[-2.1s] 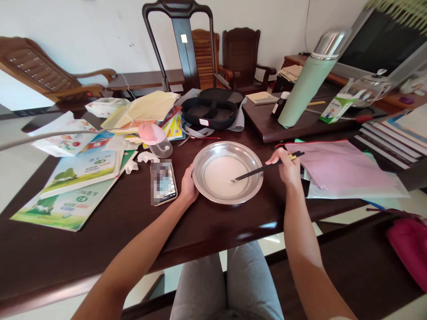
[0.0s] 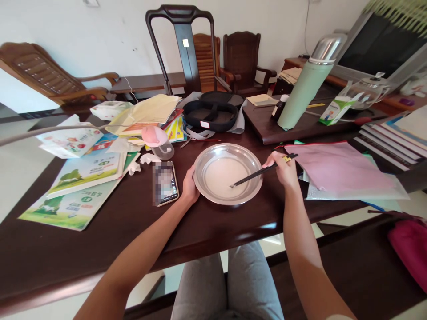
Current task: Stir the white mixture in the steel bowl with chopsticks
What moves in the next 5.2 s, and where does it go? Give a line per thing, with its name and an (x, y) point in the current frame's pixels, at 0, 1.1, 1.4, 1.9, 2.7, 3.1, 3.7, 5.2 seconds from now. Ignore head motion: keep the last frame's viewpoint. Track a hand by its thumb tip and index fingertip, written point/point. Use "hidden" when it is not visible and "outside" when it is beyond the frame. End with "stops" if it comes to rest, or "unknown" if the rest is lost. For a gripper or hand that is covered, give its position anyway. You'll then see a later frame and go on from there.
pair of black chopsticks: (266, 170) (269, 164) (258, 166) (265, 164) (263, 164) (259, 166) (267, 168) (263, 165)

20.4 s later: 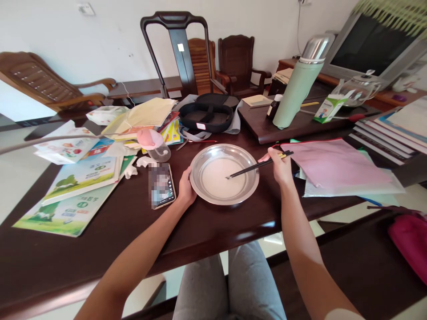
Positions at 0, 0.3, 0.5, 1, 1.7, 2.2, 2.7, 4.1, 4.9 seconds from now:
right hand: (267, 146)/(267, 162) (266, 146)/(265, 161) (265, 147)/(265, 163) (261, 151)/(261, 164) (272, 144)/(269, 160) (271, 146)/(266, 163) (265, 150)/(262, 164) (260, 154)/(259, 164) (259, 154)/(258, 165)

